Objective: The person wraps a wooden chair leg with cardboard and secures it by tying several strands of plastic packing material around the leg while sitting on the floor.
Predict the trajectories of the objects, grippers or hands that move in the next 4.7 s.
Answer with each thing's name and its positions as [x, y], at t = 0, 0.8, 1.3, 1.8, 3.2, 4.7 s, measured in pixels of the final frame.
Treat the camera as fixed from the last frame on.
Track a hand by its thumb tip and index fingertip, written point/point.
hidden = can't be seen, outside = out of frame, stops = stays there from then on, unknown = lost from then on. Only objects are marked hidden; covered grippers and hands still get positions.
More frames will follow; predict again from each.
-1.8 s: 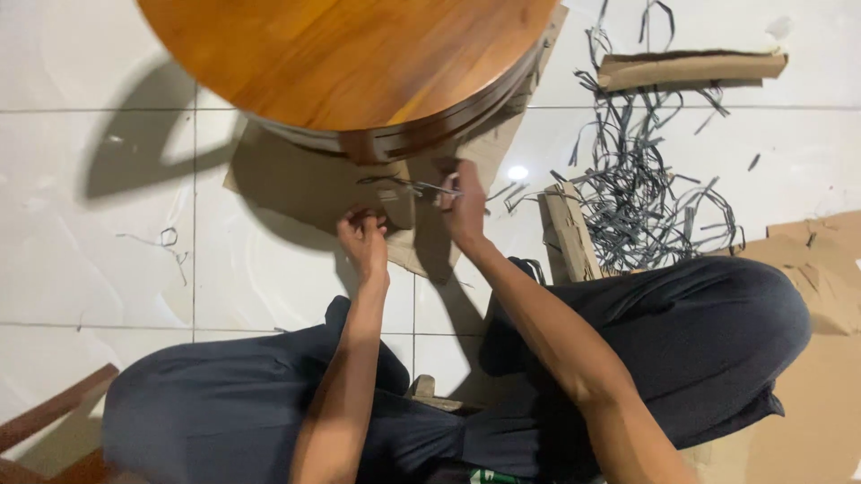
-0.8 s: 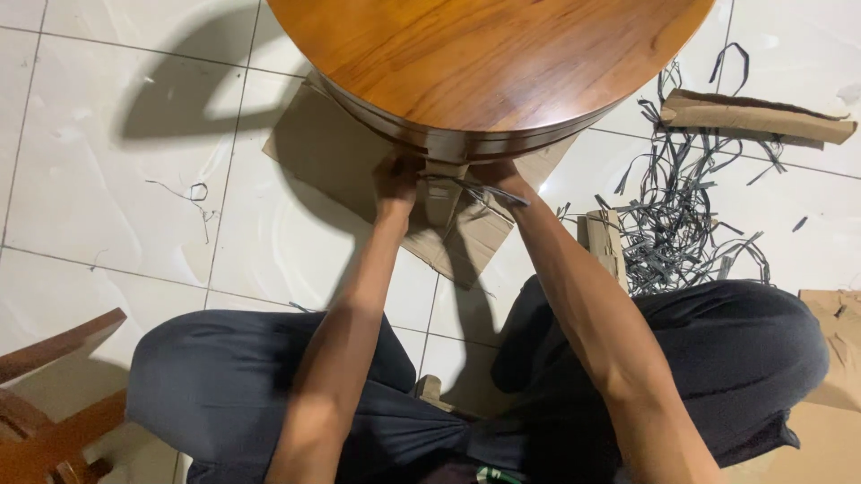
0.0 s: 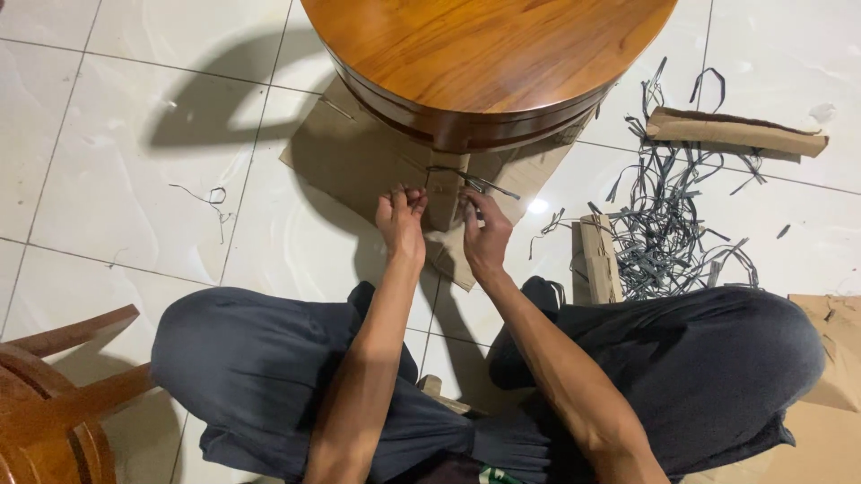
left hand: [396, 185]/[402, 191] [443, 207]/[449, 212] [444, 203]/[452, 202] [437, 203]/[431, 200] [407, 183]/[417, 189] [447, 190]/[447, 199]
right hand: [465, 202]/[459, 193] [446, 204]/[441, 195] [443, 207]/[438, 216] [453, 209]/[446, 200] [491, 156]/[490, 155] [449, 200]/[443, 204]

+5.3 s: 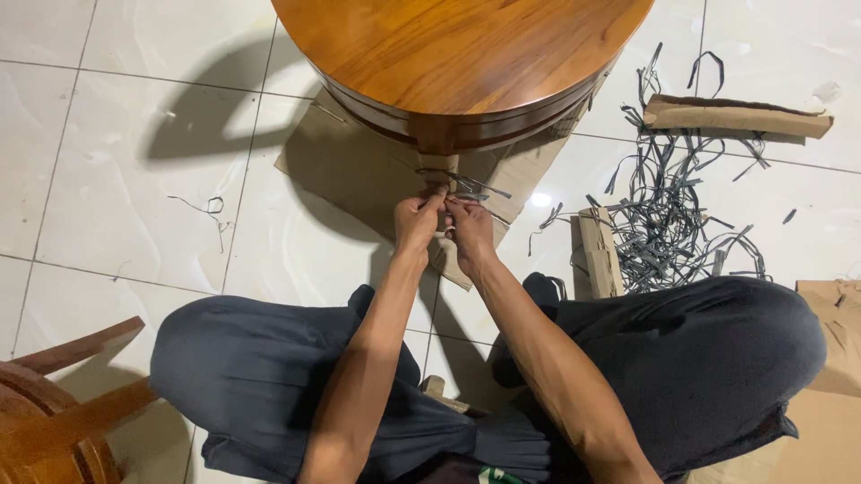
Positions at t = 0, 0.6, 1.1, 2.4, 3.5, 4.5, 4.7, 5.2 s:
left hand: [437, 191]/[439, 202] [441, 191]/[437, 196] [450, 197]/[445, 190] [423, 198]/[419, 197] [443, 218]/[438, 215] [444, 222]/[441, 216] [442, 221]/[439, 214] [435, 224]/[432, 218]
right hand: [447, 200]/[446, 198] [454, 188]/[451, 194] [453, 186]/[453, 198] [539, 217]/[553, 213] [489, 202]/[482, 193] [505, 215]/[503, 204] [511, 222]/[517, 211] [518, 239]/[533, 228]

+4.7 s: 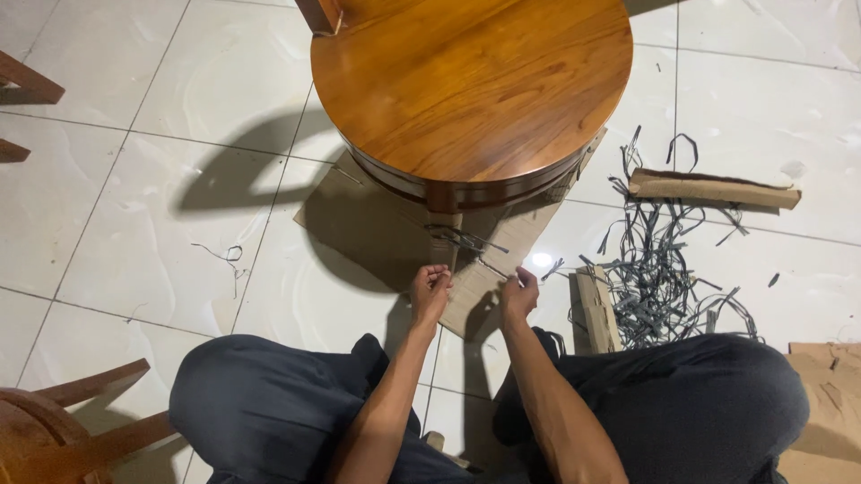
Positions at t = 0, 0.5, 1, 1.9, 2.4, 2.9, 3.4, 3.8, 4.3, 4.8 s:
dark plastic packing strand: [552, 270] [552, 270] [559, 253] [553, 256] [454, 281] [441, 283] [442, 289] [439, 270] [465, 269] [441, 263]
left hand: [447, 274]/[445, 268] [441, 277]/[437, 271] [438, 280]/[434, 272] [438, 283]/[436, 278] [436, 275]/[440, 279] [438, 282]/[441, 281] [432, 280]/[436, 281] [434, 270]/[437, 269] [396, 248]/[390, 254] [419, 240]/[420, 246]
right hand: [511, 276]/[517, 267] [519, 293]/[533, 283] [544, 256]/[556, 254] [551, 257]/[553, 255] [458, 285]/[462, 269] [449, 292]/[451, 276] [456, 293]/[457, 275] [440, 276]/[434, 280] [511, 276]/[510, 279] [484, 221]/[472, 219]

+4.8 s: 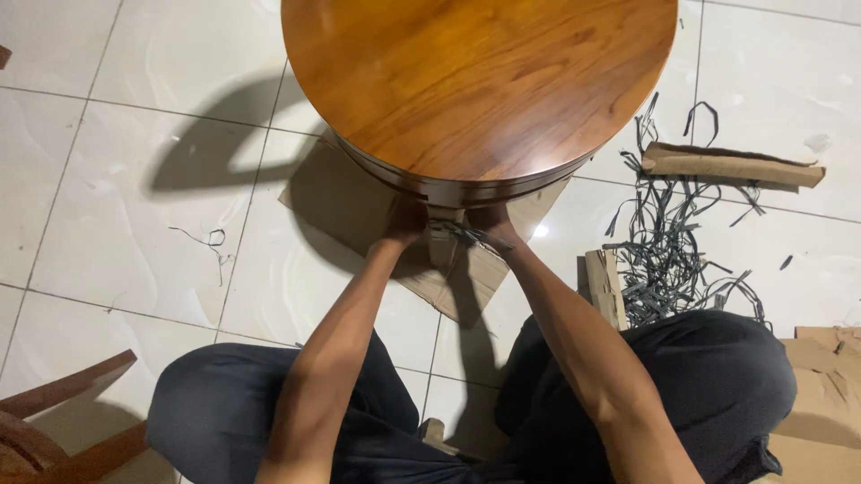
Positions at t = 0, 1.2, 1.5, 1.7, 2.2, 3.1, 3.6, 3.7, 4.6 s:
left hand: [422, 207]/[421, 213] [423, 232]/[425, 235] [434, 235]/[440, 240] [439, 237]/[442, 234] [440, 250]/[439, 246] [435, 229]/[436, 244] [439, 231]/[424, 239] [439, 235]/[434, 245] [438, 235]/[447, 238]
right hand: [494, 188]/[481, 185] [447, 249]/[450, 253] [435, 260]/[435, 260] [435, 263]/[433, 263] [435, 239]/[443, 247] [444, 249]/[439, 251] [450, 247]/[448, 247] [449, 246]/[450, 247] [462, 233]/[462, 235]

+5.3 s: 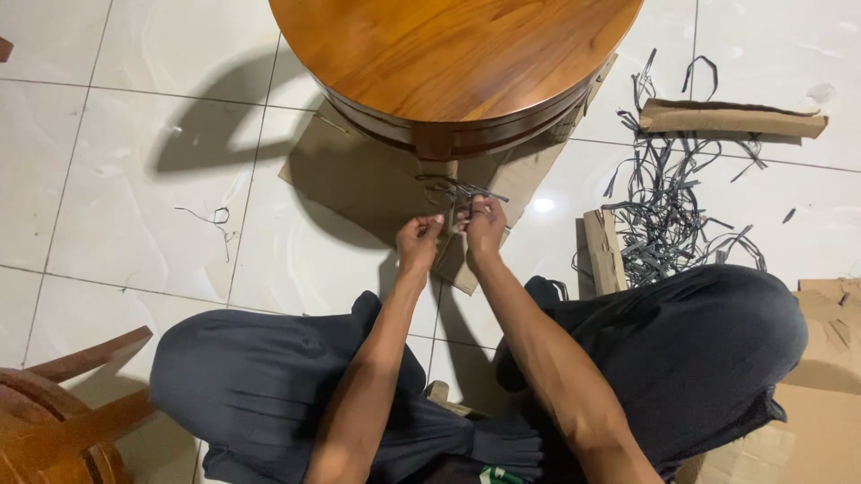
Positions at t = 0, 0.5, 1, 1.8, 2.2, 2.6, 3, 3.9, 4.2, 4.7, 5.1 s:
right hand: [478, 199]/[478, 200] [484, 175]/[480, 177] [486, 176]/[484, 178] [477, 227]/[475, 232] [457, 219]/[465, 202] [459, 213]/[465, 218] [455, 211]/[451, 218] [450, 234]/[460, 226] [451, 220]/[453, 214] [446, 223]/[452, 227] [449, 218]/[450, 220]

